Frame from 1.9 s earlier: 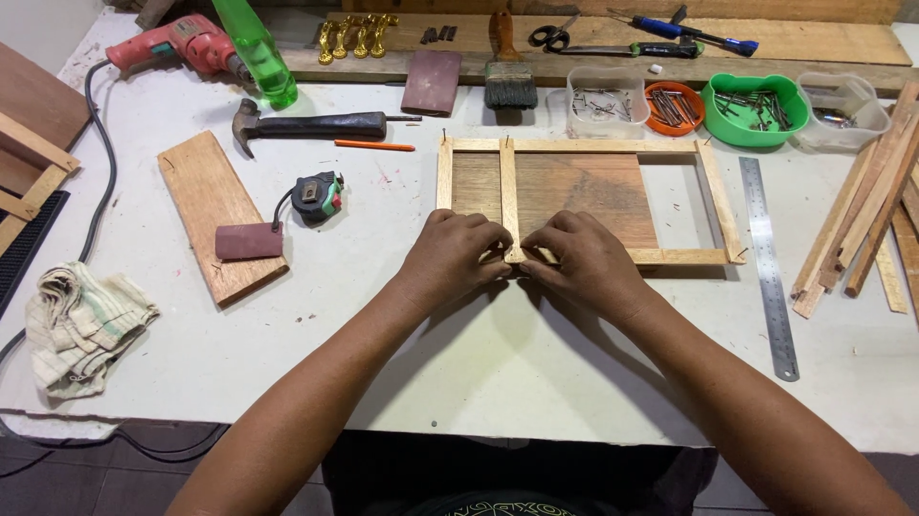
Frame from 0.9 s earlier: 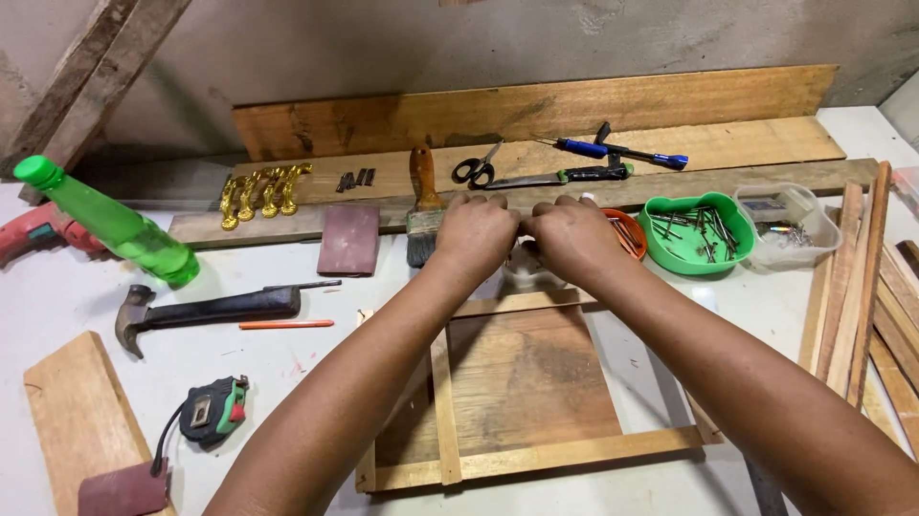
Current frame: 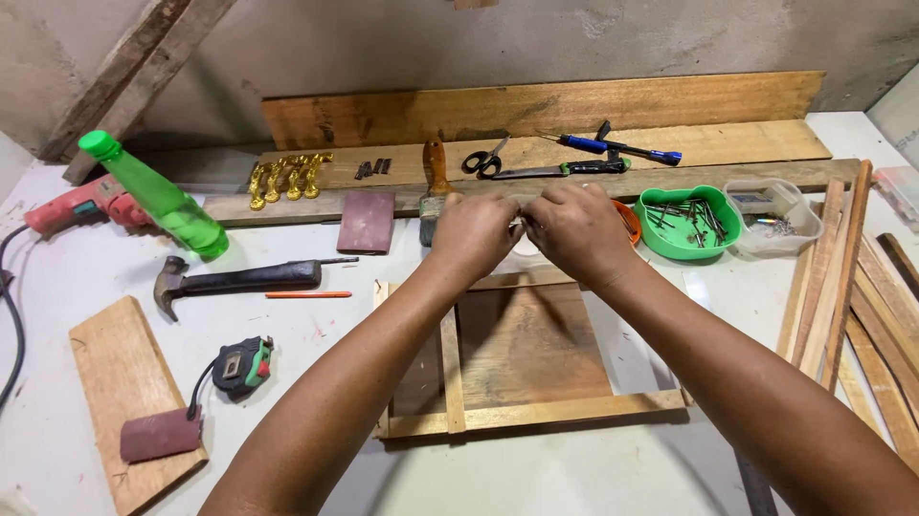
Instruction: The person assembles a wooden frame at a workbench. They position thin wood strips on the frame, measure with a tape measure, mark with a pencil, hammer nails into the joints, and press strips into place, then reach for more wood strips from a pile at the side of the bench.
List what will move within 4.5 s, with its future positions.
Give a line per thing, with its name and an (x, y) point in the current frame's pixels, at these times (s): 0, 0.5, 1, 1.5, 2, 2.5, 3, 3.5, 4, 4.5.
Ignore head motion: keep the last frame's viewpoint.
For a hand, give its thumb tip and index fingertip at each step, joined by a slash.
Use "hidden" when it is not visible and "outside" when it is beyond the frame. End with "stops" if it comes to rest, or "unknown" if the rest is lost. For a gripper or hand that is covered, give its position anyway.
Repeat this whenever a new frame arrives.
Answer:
small nail: hidden (478, 341) (458, 434) (460, 445) (459, 446) (459, 447) (457, 447) hidden hidden hidden
left hand: (523, 229)/(510, 219) (484, 338)/(469, 329) (461, 458)/(448, 418) (463, 449)/(443, 436) (462, 447)/(444, 439) (463, 449)/(444, 436) (461, 448)/(445, 436) (412, 418)/(400, 388) (246, 341)/(237, 322) (186, 293)/(179, 279)
right hand: (530, 225)/(533, 215) (488, 346)/(489, 331) (470, 418)/(473, 405) (473, 427)/(475, 416) (469, 432)/(475, 420) (467, 435)/(475, 423) (467, 436)/(471, 423) (428, 394)/(424, 376) (250, 336)/(243, 313) (193, 291)/(190, 271)

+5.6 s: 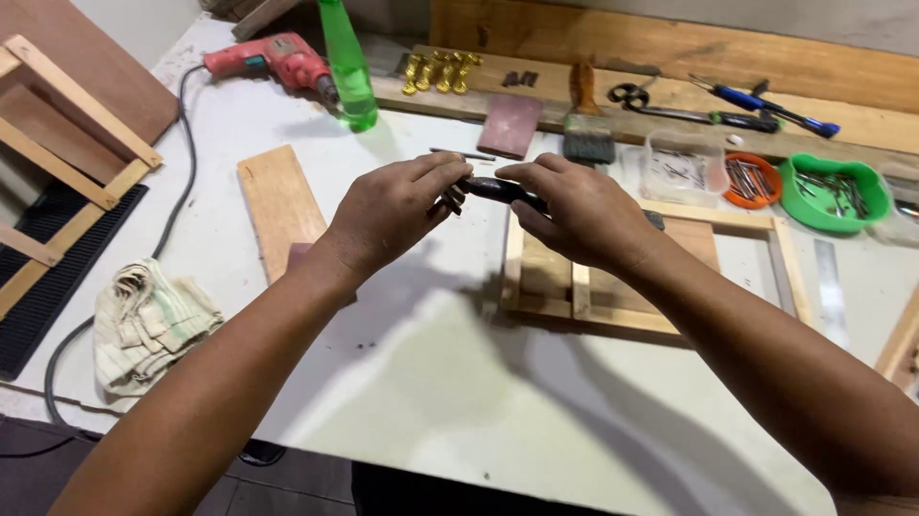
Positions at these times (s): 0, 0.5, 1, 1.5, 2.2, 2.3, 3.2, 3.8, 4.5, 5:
claw hammer with black handle: (538, 199) (688, 289) (691, 325) (683, 329) (686, 323) (692, 314) (684, 320) (564, 263) (390, 162) (395, 173)
left hand: (452, 202)/(465, 166) (580, 319)/(599, 255) (592, 336)/(578, 311) (596, 340)/(578, 310) (597, 341)/(581, 314) (598, 341)/(584, 316) (594, 334)/(580, 307) (470, 277)/(462, 236) (311, 148)/(307, 148) (325, 152)/(315, 156)
right hand: (517, 211)/(508, 175) (677, 313)/(672, 271) (676, 344)/(664, 299) (671, 347)/(652, 303) (678, 342)/(661, 297) (684, 339)/(671, 291) (669, 343)/(653, 298) (530, 288)/(524, 247) (357, 160)/(360, 137) (365, 164)/(372, 154)

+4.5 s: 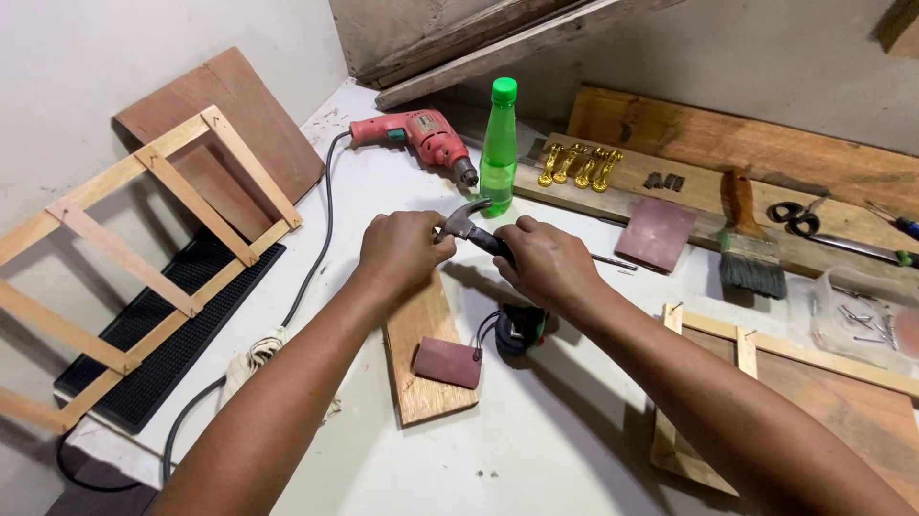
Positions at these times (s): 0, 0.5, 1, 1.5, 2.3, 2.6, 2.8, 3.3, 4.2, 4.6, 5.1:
left hand: (449, 242)/(442, 237) (453, 239)/(441, 239) (600, 333)/(597, 298) (775, 477)/(768, 440) outside outside outside outside outside outside outside
right hand: (497, 263)/(503, 239) (495, 260)/(502, 248) (622, 343)/(624, 309) outside/(825, 486) outside outside outside outside outside outside outside

